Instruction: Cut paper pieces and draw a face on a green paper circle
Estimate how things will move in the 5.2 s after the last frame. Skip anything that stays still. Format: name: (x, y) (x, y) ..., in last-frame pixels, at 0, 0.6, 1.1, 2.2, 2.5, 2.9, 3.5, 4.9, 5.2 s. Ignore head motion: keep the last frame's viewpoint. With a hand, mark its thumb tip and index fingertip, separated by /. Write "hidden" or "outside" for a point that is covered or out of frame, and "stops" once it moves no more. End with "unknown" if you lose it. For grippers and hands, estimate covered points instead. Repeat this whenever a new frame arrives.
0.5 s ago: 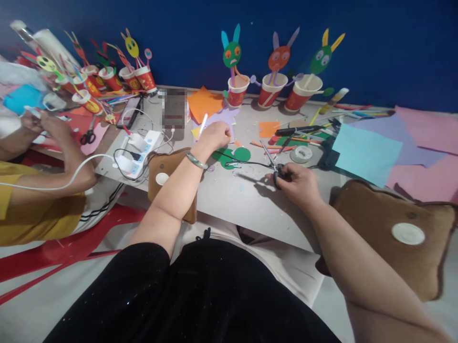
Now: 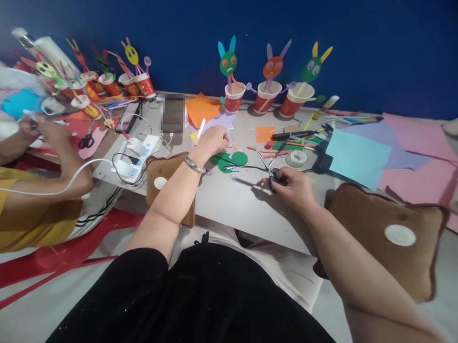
black-handled scissors: (270, 172) (270, 174) (305, 159) (417, 138) outside (391, 121) (349, 145) (290, 202) (305, 205)
light blue paper sheet: (359, 157) (359, 157) (359, 157) (359, 157) (374, 140) (296, 142) (294, 163) (292, 185) (292, 186)
left hand: (223, 144)/(228, 146) (220, 148)/(226, 147) (225, 136)/(228, 134) (261, 157)/(265, 160) (270, 152)/(270, 149) (274, 149)/(270, 151) (266, 155)/(263, 158) (263, 196)/(263, 191) (260, 192)/(261, 195)
right hand: (261, 177)/(281, 185) (259, 176)/(281, 184) (282, 161)/(290, 169) (382, 149)/(410, 154) (373, 132)/(420, 134) (320, 150)/(350, 138) (307, 165)/(328, 155) (294, 211)/(300, 208) (295, 214)/(311, 210)

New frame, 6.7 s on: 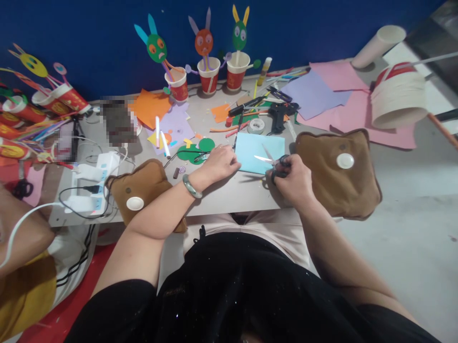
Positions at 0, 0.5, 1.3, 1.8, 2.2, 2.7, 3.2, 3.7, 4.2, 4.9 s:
black-handled scissors: (274, 162) (271, 164) (273, 161) (274, 160) (299, 197) (281, 203) (274, 199) (277, 197) (298, 180) (273, 169)
left hand: (237, 164)/(231, 169) (235, 165)/(231, 170) (235, 166)/(236, 165) (246, 172)/(250, 175) (244, 174)/(258, 172) (245, 174)/(258, 171) (231, 170)/(230, 177) (223, 167)/(224, 177) (237, 172)/(235, 168) (237, 166)/(232, 173)
right hand: (269, 174)/(280, 165) (269, 174)/(279, 166) (269, 173)/(279, 163) (269, 172)/(283, 163) (264, 194)/(277, 185) (261, 196)/(264, 185) (262, 192)/(264, 183) (266, 191)/(271, 187) (274, 179)/(290, 176) (272, 179)/(278, 164)

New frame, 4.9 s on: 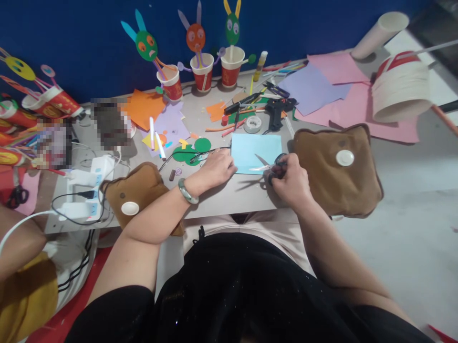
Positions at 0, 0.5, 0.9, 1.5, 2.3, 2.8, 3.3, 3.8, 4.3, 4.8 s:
black-handled scissors: (271, 168) (271, 162) (271, 162) (271, 161) (272, 158) (271, 158) (309, 140) (318, 115) (286, 114) (283, 119)
light blue paper sheet: (256, 153) (256, 154) (256, 154) (257, 153) (257, 153) (257, 153) (253, 144) (245, 149) (240, 166) (231, 165)
left hand: (234, 166)/(229, 174) (236, 164)/(238, 165) (237, 171)/(232, 168) (232, 167)/(229, 168) (244, 176)/(255, 174) (225, 169)/(223, 181) (259, 161)/(249, 155) (239, 147)/(236, 147) (236, 147)/(223, 153) (231, 139)/(219, 140)
right hand: (270, 178)/(275, 163) (270, 176)/(277, 161) (269, 175)/(278, 161) (267, 175)/(278, 161) (268, 173)/(279, 160) (268, 173)/(280, 160) (266, 147)/(305, 140) (258, 136)/(307, 118) (251, 143)/(282, 113) (251, 154)/(276, 133)

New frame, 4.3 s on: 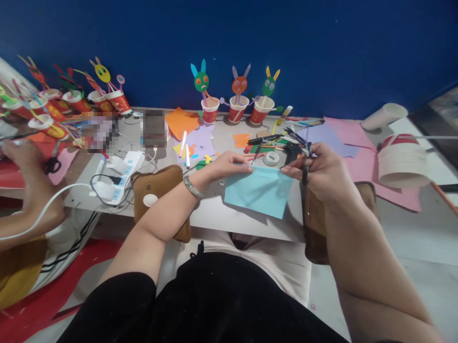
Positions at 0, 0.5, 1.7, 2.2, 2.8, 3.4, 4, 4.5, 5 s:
black-handled scissors: (308, 157) (305, 161) (302, 179) (334, 185) (318, 188) (330, 180) (332, 174) (314, 177) (300, 193)
light blue paper sheet: (259, 190) (251, 187) (246, 193) (270, 162) (261, 152) (262, 155) (272, 152) (262, 152) (249, 140)
left hand: (263, 172)/(246, 174) (258, 165)/(245, 163) (252, 167)/(247, 168) (233, 127)/(253, 147) (267, 167)/(256, 168) (262, 167)/(255, 163) (261, 160)/(259, 164) (276, 176)/(268, 180) (260, 160)/(256, 167)
right hand: (274, 172)/(303, 156) (272, 182)/(294, 170) (271, 192)/(287, 186) (295, 182)/(315, 187) (285, 180)/(305, 187) (289, 176)/(305, 182) (287, 170)/(312, 177) (276, 170)/(298, 175) (277, 189)/(262, 188)

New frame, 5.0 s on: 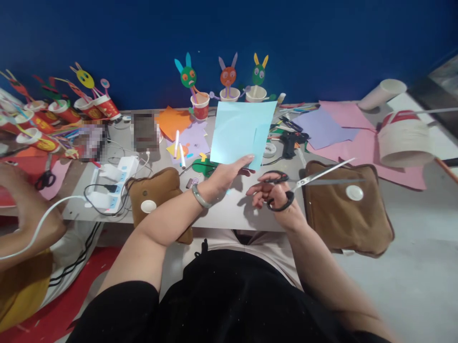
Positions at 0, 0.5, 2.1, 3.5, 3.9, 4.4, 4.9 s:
black-handled scissors: (298, 184) (262, 194) (282, 192) (278, 200) stops
light blue paper sheet: (242, 134) (237, 132) (268, 185) stops
left hand: (255, 153)/(252, 161) (253, 149)/(250, 154) (255, 201)/(254, 188) (254, 201)/(249, 204) (254, 200)/(247, 203) (253, 200)/(245, 201) (252, 198)/(250, 196)
right hand: (274, 183)/(260, 182) (243, 206)/(240, 216) (274, 199)/(283, 200) (277, 207)/(282, 212) (277, 205)/(283, 213) stops

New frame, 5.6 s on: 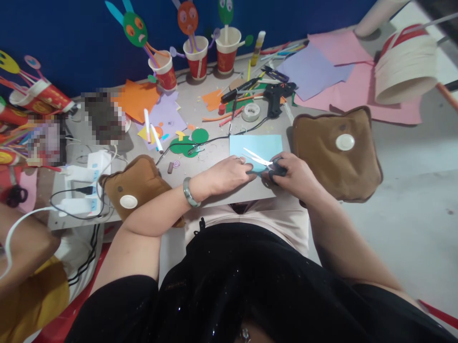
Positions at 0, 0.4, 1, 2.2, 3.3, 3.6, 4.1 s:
black-handled scissors: (267, 164) (268, 160) (303, 154) (321, 139) (270, 138) (285, 139) (325, 131)
light blue paper sheet: (256, 153) (256, 153) (256, 153) (278, 141) (242, 179) (238, 169) (240, 145)
left hand: (247, 174)/(252, 178) (248, 175)/(262, 174) (242, 172)/(264, 163) (262, 169)/(250, 159) (258, 153)/(244, 157) (251, 138)/(233, 145) (211, 98)/(219, 109)
right hand: (266, 172)/(276, 177) (270, 170)/(274, 174) (283, 164)/(280, 162) (268, 145)/(273, 161) (246, 159)/(256, 163) (258, 162)/(262, 165) (276, 151)/(279, 157)

